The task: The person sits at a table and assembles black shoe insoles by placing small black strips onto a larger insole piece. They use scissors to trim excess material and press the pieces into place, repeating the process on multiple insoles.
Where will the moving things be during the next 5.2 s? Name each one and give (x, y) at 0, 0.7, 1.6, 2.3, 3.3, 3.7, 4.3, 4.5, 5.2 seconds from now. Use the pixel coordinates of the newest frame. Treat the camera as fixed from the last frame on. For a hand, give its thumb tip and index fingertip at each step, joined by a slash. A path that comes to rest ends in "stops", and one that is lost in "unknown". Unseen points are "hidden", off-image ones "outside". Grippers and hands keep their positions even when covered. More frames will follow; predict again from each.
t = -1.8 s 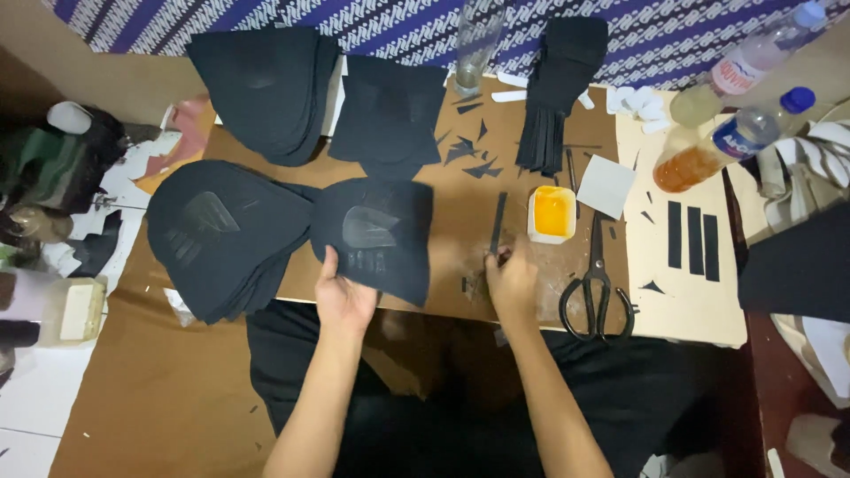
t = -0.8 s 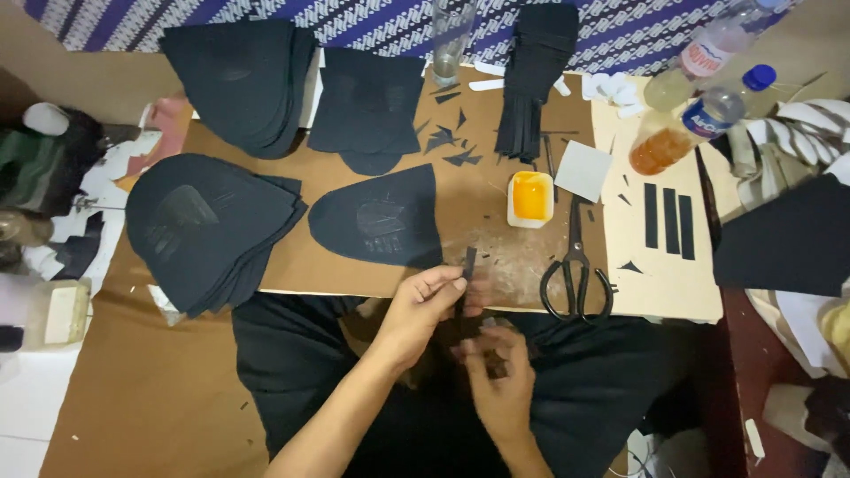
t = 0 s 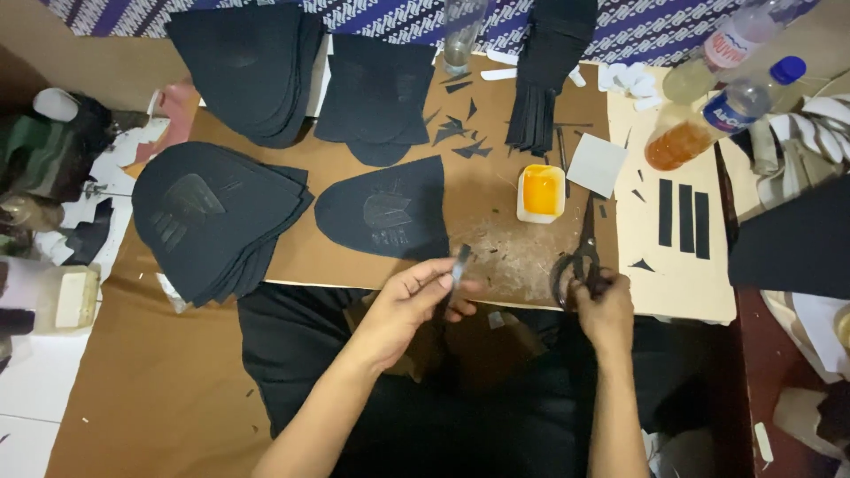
large black scissors: (587, 252) (572, 304) (590, 304) (560, 336) (581, 306) (591, 303) (573, 300) (579, 288) (500, 343)
thin black strip: (457, 274) (482, 315) (507, 323) (478, 305) (494, 335) (492, 322) (491, 319) (490, 302) (496, 253)
left hand: (449, 279)/(467, 261) (457, 317)/(477, 298) (487, 357)/(504, 307) (461, 294)/(474, 278) (472, 323)/(491, 326) (472, 332)/(483, 339) (478, 325)/(492, 325) (480, 309)/(488, 306) (486, 257)/(487, 266)
right hand: (573, 284)/(602, 279) (506, 313)/(518, 326) (548, 320)/(557, 318) (513, 336)/(526, 345) (510, 329)/(514, 339) (524, 311)/(521, 325) (515, 313)/(541, 303) (528, 288)/(553, 289) (492, 372)/(478, 368)

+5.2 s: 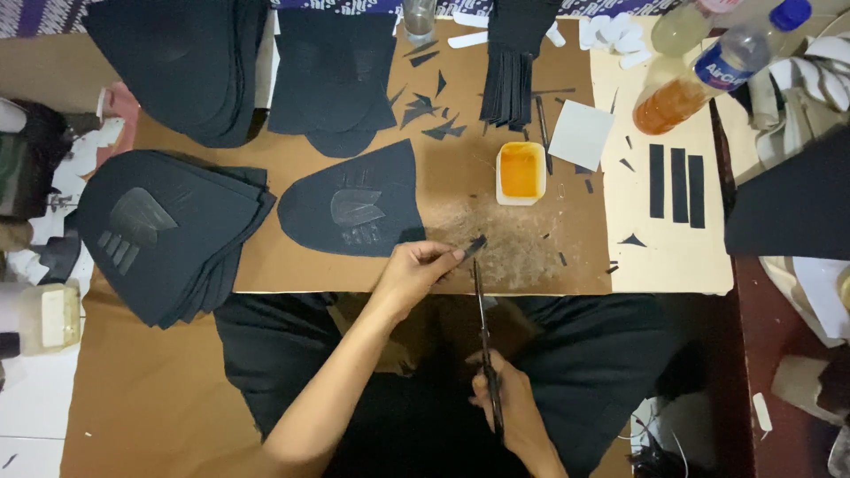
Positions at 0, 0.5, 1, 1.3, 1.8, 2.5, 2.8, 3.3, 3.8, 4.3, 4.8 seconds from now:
large black scissors: (485, 339) (487, 324) (490, 319) (489, 318) (539, 311) (539, 287) (525, 286) (528, 303) (475, 343) (476, 333) (480, 328)
thin black strip: (471, 248) (482, 243) (484, 241) (471, 244) (438, 266) (459, 309) (460, 308) (453, 273) (461, 260) (462, 257) (462, 252)
left hand: (461, 253)/(464, 263) (471, 247)/(470, 263) (474, 244)/(467, 265) (469, 242)/(471, 259) (434, 275)/(444, 260) (444, 320)/(453, 311) (452, 313)/(458, 310) (442, 276)/(450, 283) (453, 262)/(455, 266) (458, 258)/(461, 263) (455, 254)/(458, 256)
right hand: (479, 370)/(464, 366) (477, 352)/(479, 366) (478, 347)/(483, 364) (480, 340)/(479, 359) (528, 340)/(504, 328) (483, 296)/(501, 298) (471, 298)/(494, 297) (526, 319)/(500, 316) (466, 366)/(467, 380) (464, 362)/(469, 372) (472, 354)/(475, 370)

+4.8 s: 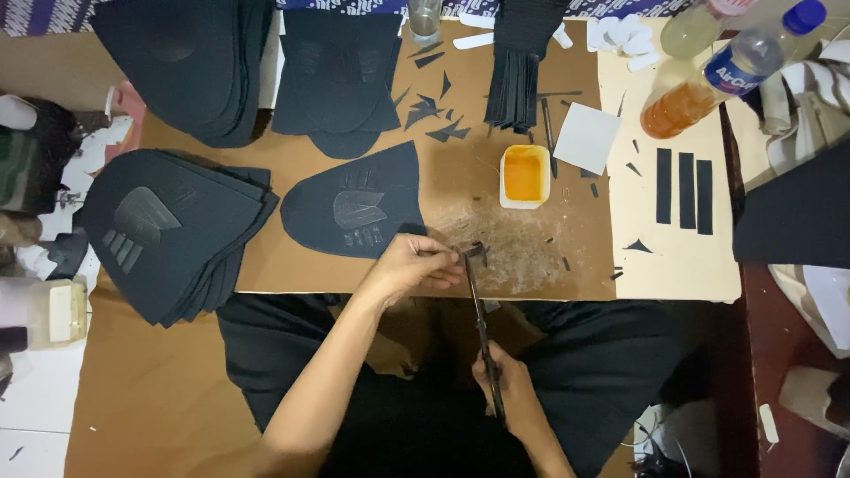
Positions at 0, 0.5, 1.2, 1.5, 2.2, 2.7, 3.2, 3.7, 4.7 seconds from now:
large black scissors: (482, 332) (483, 331) (485, 330) (483, 327) (522, 292) (524, 288) (464, 351) (462, 331) (469, 326)
thin black strip: (465, 255) (467, 257) (468, 256) (458, 256) (466, 309) (462, 300) (447, 258) stops
left hand: (458, 257)/(461, 259) (463, 258)/(466, 262) (461, 256)/(464, 258) (459, 254)/(462, 257) (469, 318)/(469, 313) (453, 306)/(452, 303) (436, 262)/(439, 263) (445, 256)/(447, 266) (437, 254)/(444, 261)
right hand: (473, 358)/(477, 375) (470, 359)/(480, 375) (475, 354)/(482, 372) (472, 351)/(473, 362) (475, 308)/(491, 304) (479, 294)/(496, 299) (453, 374)/(446, 374) (449, 350)/(452, 364) (455, 340)/(458, 361)

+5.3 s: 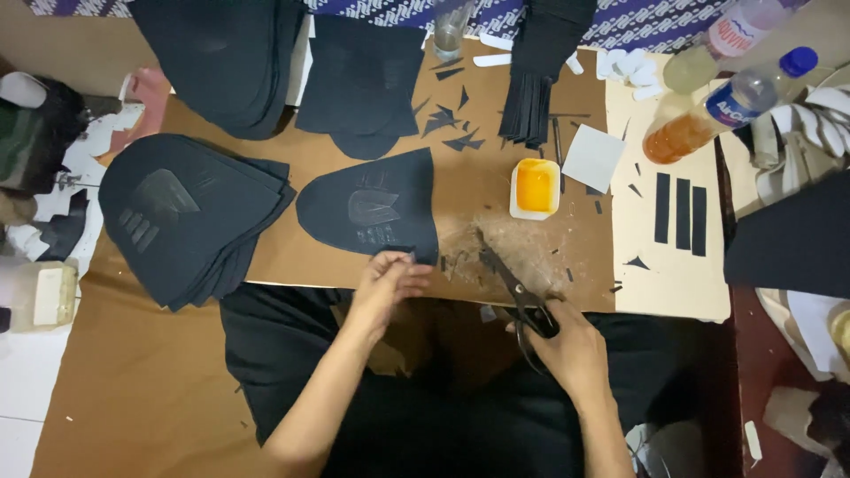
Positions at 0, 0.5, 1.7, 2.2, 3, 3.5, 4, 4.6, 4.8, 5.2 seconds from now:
black rounded insole piece: (372, 206) (372, 206) (372, 206) (375, 207) (386, 246) stops
large black scissors: (521, 295) (524, 315) (586, 255) stops
thin black strip: (409, 258) (436, 221) (434, 325) (464, 361) (447, 313) (420, 269) (411, 264) stops
left hand: (408, 259)/(410, 261) (458, 225)/(450, 213) (431, 329)/(428, 314) (346, 209)/(330, 173) (368, 294)/(331, 274) (402, 308)/(402, 281) stops
right hand: (514, 327)/(537, 312) (534, 352)/(554, 332) (442, 333)/(443, 322) (467, 361)/(465, 356) (452, 314)/(460, 304) (428, 268)/(441, 255) (415, 266)/(431, 254) (422, 267)/(434, 256) stops

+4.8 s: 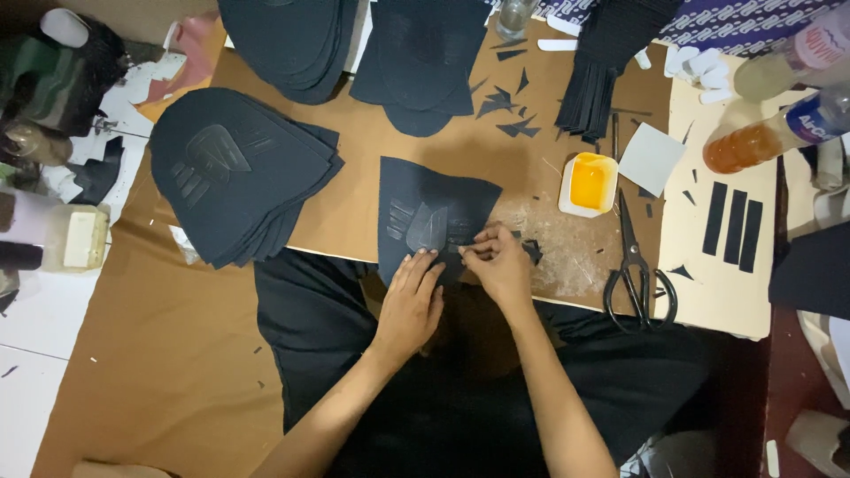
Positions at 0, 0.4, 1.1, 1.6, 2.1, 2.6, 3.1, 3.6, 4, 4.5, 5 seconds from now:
short black strip piece: (514, 237) (514, 237) (514, 237) (514, 237) (514, 237) (514, 237) (514, 237) (514, 237) (514, 232) (511, 236) (487, 237)
left hand: (439, 288)/(445, 264) (441, 287)/(447, 261) (448, 289)/(450, 256) (450, 286)/(447, 253) (454, 287)/(452, 253) (456, 287)/(451, 251) (455, 293)/(452, 261) (463, 287)/(457, 250) (445, 281)/(442, 247) (448, 265)/(458, 255) (462, 264)/(465, 249)
right hand: (467, 254)/(479, 241) (465, 253)/(476, 240) (467, 253)/(478, 241) (465, 254)/(475, 242) (476, 247)/(491, 241) (463, 246)/(482, 250) (454, 244)/(476, 256) (522, 236)/(539, 217) (516, 239)/(517, 220) (514, 239)/(509, 221) (495, 236)/(509, 218)

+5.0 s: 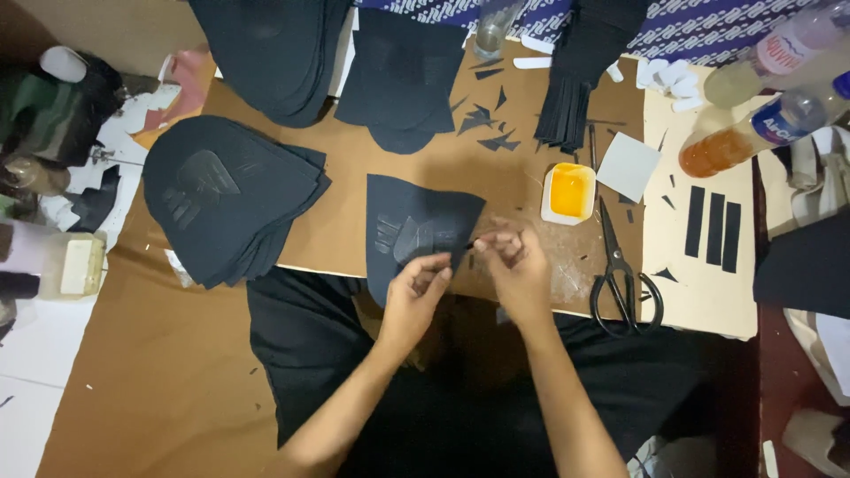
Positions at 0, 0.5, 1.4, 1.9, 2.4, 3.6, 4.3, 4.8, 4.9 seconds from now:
short black strip piece: (469, 246) (449, 273) (441, 249) stops
left hand: (445, 273)/(448, 258) (443, 267)/(441, 269) (421, 271)/(431, 260) (421, 271)/(430, 261) (422, 272)/(436, 249) (428, 270)/(426, 262) (425, 276)/(445, 249) (420, 268)/(429, 239) (427, 269)/(438, 242)
right hand: (476, 244)/(489, 227) (453, 271)/(468, 252) (451, 251)/(466, 242) (450, 251)/(466, 246) (451, 250)/(467, 246) (443, 246)/(463, 251) (520, 260)/(520, 229) (518, 264)/(523, 250) (535, 252)/(536, 232)

